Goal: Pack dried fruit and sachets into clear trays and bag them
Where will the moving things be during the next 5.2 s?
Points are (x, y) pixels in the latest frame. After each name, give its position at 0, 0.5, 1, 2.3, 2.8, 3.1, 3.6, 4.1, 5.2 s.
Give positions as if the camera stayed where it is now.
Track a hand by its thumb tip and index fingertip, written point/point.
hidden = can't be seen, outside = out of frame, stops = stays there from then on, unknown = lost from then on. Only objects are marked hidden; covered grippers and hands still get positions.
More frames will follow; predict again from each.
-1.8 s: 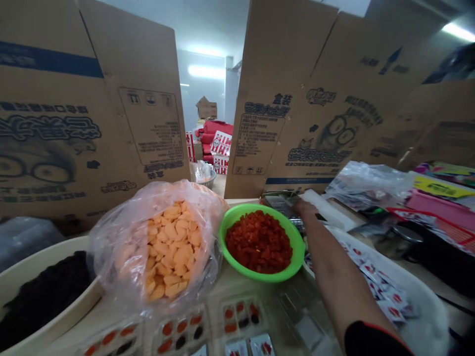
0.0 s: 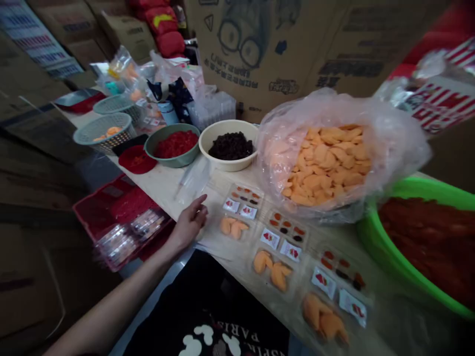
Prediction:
stack of clear plastic lids: hidden hidden hidden (296, 298) (257, 277) (259, 280) (272, 280) (272, 277) hidden
clear plastic lid: hidden hidden hidden hidden hidden hidden (265, 251) (261, 251) (277, 263)
left hand: (211, 206)/(207, 194) (250, 216)/(245, 201) (258, 230)/(262, 208) (268, 332)/(302, 298) (254, 267)/(272, 254) (262, 272)/(265, 256) (268, 277)/(269, 272) (274, 277)/(271, 270) (263, 259)/(256, 228)

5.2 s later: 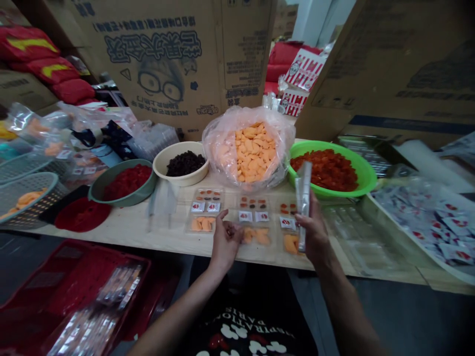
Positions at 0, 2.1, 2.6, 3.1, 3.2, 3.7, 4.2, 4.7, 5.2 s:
clear tray of dried fruit and sachets: (204, 212) (204, 212) (204, 212) (204, 212) (204, 212) (204, 212) (204, 212) (204, 212) (217, 213)
stack of clear plastic lids: hidden hidden (409, 153) (371, 155) (371, 155) (371, 155) (371, 155) (371, 155) hidden
clear plastic lid: (252, 222) (264, 218) (264, 218) (264, 218) (264, 218) (264, 218) (264, 218) (264, 218) hidden
clear plastic lid: hidden (283, 214) (275, 227) (307, 230) (305, 230) (296, 228) (295, 229) (303, 224) hidden
left hand: (244, 226)/(231, 211) (291, 226)/(286, 229) (260, 207)/(256, 209) (288, 221)/(284, 222) (293, 221)/(291, 224) (265, 248)/(272, 227) (260, 248)/(271, 231) (257, 242)/(258, 214) (218, 218)/(216, 200)

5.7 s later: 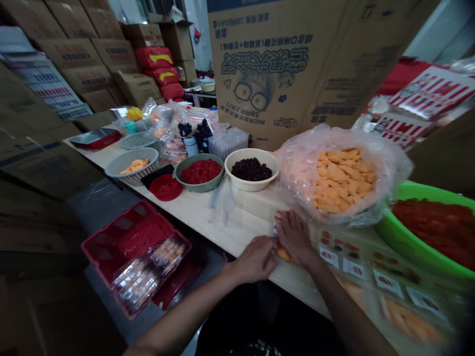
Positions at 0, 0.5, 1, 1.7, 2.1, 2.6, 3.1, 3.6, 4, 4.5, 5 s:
clear tray of dried fruit and sachets: (286, 237) (292, 242) (298, 244) (285, 238) (268, 220) (272, 216) (285, 301) (287, 275) (272, 255) (264, 242) (272, 239)
clear plastic packaging bag: (225, 201) (226, 200) (249, 227) (258, 228) (247, 221) (241, 218) (267, 231) (273, 236) (270, 239) (265, 233) (273, 229)
left hand: (272, 257)/(280, 247) (242, 219)/(237, 222) (238, 243)/(245, 237) (241, 247)/(253, 229) (247, 252)/(263, 236) (233, 235)/(245, 229) (250, 239)/(260, 221) (242, 248)/(267, 235) (252, 270)/(270, 243) (265, 278)/(263, 247) (262, 268)/(261, 254)
right hand: (278, 223)/(283, 212) (283, 235)/(285, 217) (265, 236)/(258, 232) (293, 237)/(305, 221) (280, 226)/(278, 230) (279, 216)/(282, 214) (301, 279)/(288, 273) (299, 265)/(296, 262) (281, 248)/(286, 241) (259, 245)/(258, 234) (266, 267)/(258, 257)

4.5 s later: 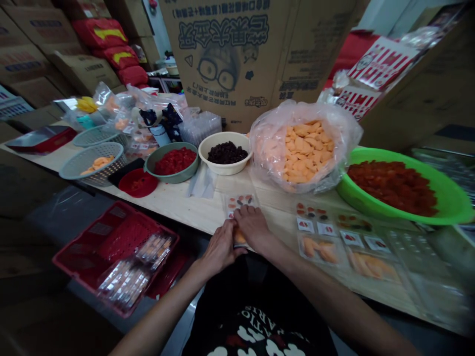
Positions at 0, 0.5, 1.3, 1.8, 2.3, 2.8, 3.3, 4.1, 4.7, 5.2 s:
clear tray of dried fruit and sachets: (242, 220) (247, 215) (300, 214) stops
clear tray of dried fruit and sachets: (318, 234) (318, 234) (323, 229) (312, 234) (289, 241) (243, 226) (273, 238) (213, 256) (221, 230) (226, 226)
clear plastic packaging bag: (241, 211) (246, 206) (298, 210) stops
clear plastic packaging bag: hidden hidden hidden (203, 182) (203, 181) (204, 183) (216, 196) (205, 206) (208, 206) (218, 209)
left hand: (246, 251)/(242, 225) (243, 243)/(240, 231) (304, 259)/(314, 249) (246, 218)/(259, 211) (205, 191)/(204, 192) (201, 193)/(202, 193) (217, 214)/(222, 208) (200, 213)/(205, 211) (196, 217)/(205, 201) (198, 227)/(217, 206)
right hand: (239, 224)/(237, 214) (246, 241)/(239, 235) (334, 238)/(328, 238) (320, 228)/(321, 229) (282, 225)/(280, 216) (253, 214)/(258, 214) (279, 225)/(279, 220) (223, 238)/(221, 237) (231, 221)/(231, 220) (234, 218)/(234, 217)

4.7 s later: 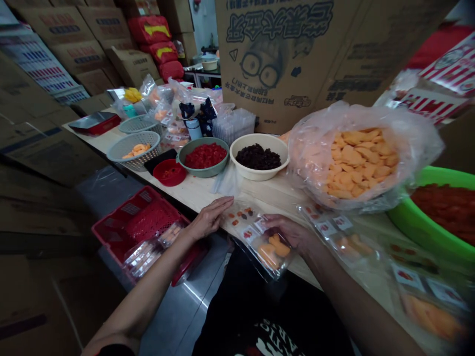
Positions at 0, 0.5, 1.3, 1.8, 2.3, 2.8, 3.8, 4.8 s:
clear tray of dried fruit and sachets: (258, 238) (258, 233) (241, 229) (239, 226) (259, 218) (256, 213) (261, 226) (335, 246)
clear plastic packaging bag: (241, 208) (249, 212) (237, 211) (236, 204) (257, 206) (254, 198) (261, 218) (334, 239)
left hand: (223, 216)/(236, 202) (223, 225)/(247, 209) (254, 264)/(247, 221) (249, 255)/(231, 222) (263, 255)/(254, 222) (268, 246)/(262, 230) (260, 260)/(277, 253) (402, 330)/(405, 318)
right hand: (261, 227)/(260, 226) (263, 224)/(262, 223) (245, 218)/(242, 206) (231, 212)/(229, 206) (260, 234)/(254, 226) (257, 204)/(253, 197) (284, 274)/(268, 262) (441, 289)/(433, 292)

